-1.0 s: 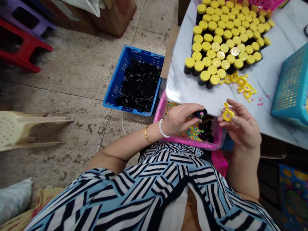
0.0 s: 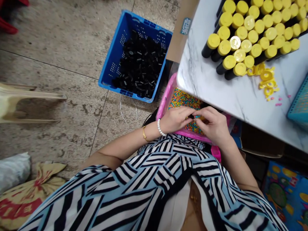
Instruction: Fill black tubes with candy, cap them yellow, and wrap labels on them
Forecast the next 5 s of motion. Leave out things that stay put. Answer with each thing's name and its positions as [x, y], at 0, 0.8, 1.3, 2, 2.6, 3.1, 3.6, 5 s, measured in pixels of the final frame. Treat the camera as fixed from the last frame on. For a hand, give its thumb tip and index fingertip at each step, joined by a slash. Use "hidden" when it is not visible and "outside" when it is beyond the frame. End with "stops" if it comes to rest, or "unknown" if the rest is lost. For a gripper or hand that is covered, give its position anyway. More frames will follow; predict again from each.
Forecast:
black tube: [192, 117] [218, 97] [219, 94] [219, 94] [221, 93] [222, 95] [221, 95] [214, 98]
yellow cap: hidden [228, 117] [230, 93] [227, 92] [230, 93] [229, 91] [227, 94] [221, 90]
left hand: [192, 119]/[195, 113] [217, 103]/[226, 94] [223, 97]/[228, 88] [233, 95]/[232, 90] [230, 99]/[236, 90] [231, 91]/[235, 93] [231, 102]/[234, 84] [219, 93]/[226, 79]
right hand: [199, 118]/[194, 115] [228, 120]/[231, 107] [232, 90]/[233, 86] [229, 90]/[233, 90] [232, 90]/[233, 90] [233, 89]/[234, 90] [233, 89]/[232, 91] [251, 101]/[249, 102]

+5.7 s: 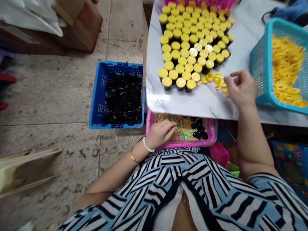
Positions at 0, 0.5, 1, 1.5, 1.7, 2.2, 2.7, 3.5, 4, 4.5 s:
black tube: hidden hidden [182, 121] [183, 133] [183, 133] [182, 130] [188, 133] [175, 100] [178, 103] [178, 105]
yellow cap: hidden [221, 87] [222, 93] [220, 96] [222, 96] [224, 95] [214, 99] [197, 106] [196, 103] [187, 105]
left hand: [174, 129]/[175, 126] [184, 118]/[188, 114] [184, 126]/[181, 121] [182, 133]/[185, 131] [186, 135]/[185, 134] [181, 135]/[184, 128] [186, 137]/[190, 131] [175, 108]/[169, 97] [176, 108]/[174, 101] [177, 109]/[174, 101]
right hand: [222, 81]/[227, 79] [221, 90]/[219, 87] [222, 96]/[223, 90] [223, 96]/[222, 92] [225, 95]/[223, 93] [226, 95]/[224, 92] unknown

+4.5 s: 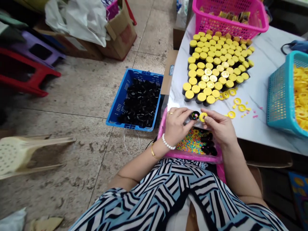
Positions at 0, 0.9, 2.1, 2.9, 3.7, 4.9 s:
yellow cap: [203, 117] [195, 114] [198, 117] [197, 115] [197, 109] [197, 109]
left hand: [194, 119]/[193, 111] [193, 119]/[193, 116] [198, 112]/[201, 112] [200, 119]/[198, 117] [189, 135]/[186, 135] [195, 132]/[202, 126]
right hand: [203, 117]/[202, 109] [197, 114]/[194, 109] [197, 111]/[201, 111] [195, 112]/[204, 117] [222, 122]/[232, 111] [225, 122]/[229, 115]

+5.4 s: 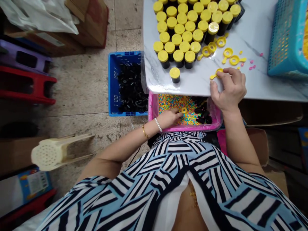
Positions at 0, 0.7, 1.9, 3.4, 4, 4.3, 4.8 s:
black tube: hidden [184, 117] [176, 113] [184, 120] [187, 121] [185, 117] [195, 84]
left hand: [180, 119]/[181, 118] [182, 121]/[187, 116] [182, 114]/[179, 113] [183, 121]/[184, 120] [187, 123]/[189, 124] [187, 122]/[188, 118] [198, 88]/[197, 81]

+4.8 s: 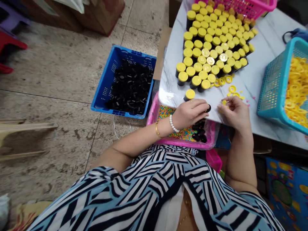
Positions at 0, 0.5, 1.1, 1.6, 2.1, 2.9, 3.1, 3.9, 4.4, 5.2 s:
black tube: [187, 98] [187, 98] [187, 98] [187, 98] [187, 98] [187, 98] [187, 98] [187, 98] [190, 90] [188, 89]
yellow cap: [190, 94] [190, 94] [190, 94] [190, 94] [190, 94] [190, 94] [190, 94] [190, 94] [193, 84] [192, 84]
black tube: [207, 108] [208, 107] [208, 105] hidden hidden [205, 108] [205, 108] [205, 109] [243, 72] [242, 74]
yellow cap: [225, 102] [218, 107] [215, 106] [207, 104] [206, 106] [208, 105] [208, 105] [210, 106] [249, 69] [250, 68]
yellow cap: [232, 89] [232, 89] [232, 89] [232, 89] [232, 89] [232, 89] [232, 89] [232, 89] [232, 89] [204, 106]
left hand: [209, 113]/[209, 107] [210, 113]/[210, 107] [209, 113]/[209, 106] [208, 111]/[207, 102] [210, 113]/[207, 102] [211, 112]/[209, 102] [210, 111]/[211, 99] [204, 113]/[205, 105] [193, 92]/[186, 96] unknown
right hand: [218, 105]/[223, 102] [222, 101]/[221, 100] [217, 106]/[220, 101] [205, 102]/[209, 102] [205, 103]/[210, 102] [215, 103]/[213, 104] [206, 105]/[210, 103] [206, 110]/[212, 104] [244, 75]/[253, 69] [198, 124]/[202, 107]

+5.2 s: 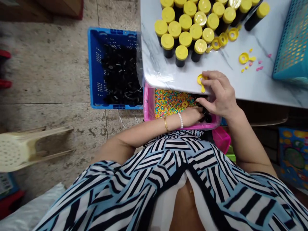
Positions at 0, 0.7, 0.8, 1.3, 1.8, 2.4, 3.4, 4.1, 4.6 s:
black tube: hidden hidden [174, 107] [183, 113] [186, 112] [212, 76] [207, 76] hidden hidden
yellow cap: [202, 80] [199, 80] [199, 80] [199, 80] [200, 82] [230, 71] [212, 70] [214, 74] [213, 70]
right hand: [197, 103]/[199, 82] [197, 100]/[198, 82] [197, 99]/[198, 82] [198, 97]/[198, 82] [199, 96]/[199, 85] [231, 67]/[233, 65] [212, 72]/[218, 71] [221, 81]/[218, 70] [207, 59]/[210, 63]

